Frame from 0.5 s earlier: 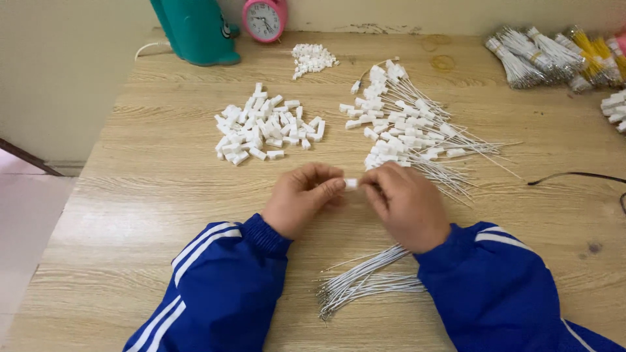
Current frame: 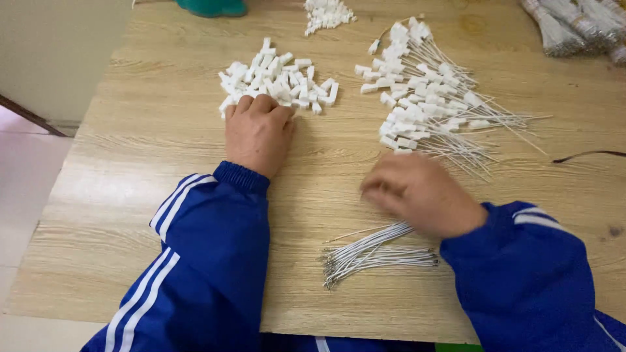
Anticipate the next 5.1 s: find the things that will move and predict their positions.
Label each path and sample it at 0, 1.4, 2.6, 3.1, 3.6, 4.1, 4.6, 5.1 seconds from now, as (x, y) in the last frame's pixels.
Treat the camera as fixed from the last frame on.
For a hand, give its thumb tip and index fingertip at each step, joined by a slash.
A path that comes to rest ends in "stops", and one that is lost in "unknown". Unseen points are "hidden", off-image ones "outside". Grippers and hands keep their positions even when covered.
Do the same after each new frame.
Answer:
white plastic connector housing: hidden (354, 151) (354, 158) (358, 159) stops
left hand: (290, 118)/(290, 114) (351, 154)/(358, 139) (357, 170)/(357, 155) (357, 168)/(361, 155) (355, 167)/(356, 157) stops
right hand: (365, 188)/(362, 190) (384, 170)/(382, 164) (386, 156)/(383, 156) (388, 159)/(386, 163) (390, 162)/(389, 162) (388, 164)/(387, 165) stops

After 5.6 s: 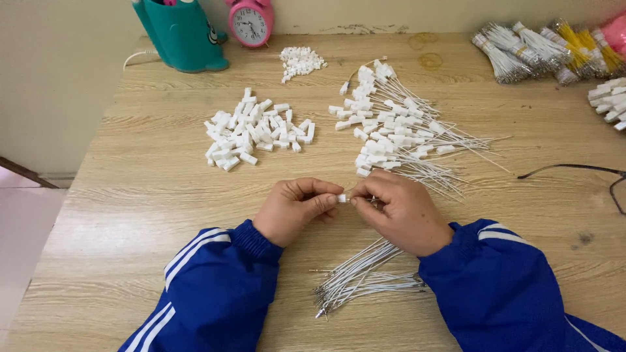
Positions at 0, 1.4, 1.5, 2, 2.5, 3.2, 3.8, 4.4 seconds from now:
white plastic connector housing: (341, 198) (371, 197) stops
left hand: (334, 198)/(337, 191) (266, 159)/(265, 137) (274, 167)/(274, 151) (274, 171)/(267, 164) (289, 174)/(285, 166) (330, 195)/(332, 176) (323, 179)/(323, 171) (326, 183)/(328, 171)
right hand: (353, 198)/(354, 201) (355, 223)/(354, 217) (348, 252)/(347, 241) (344, 269)/(355, 260) (341, 261)/(349, 257) (362, 186)/(360, 185) (358, 192)/(356, 192) (362, 191)/(361, 190)

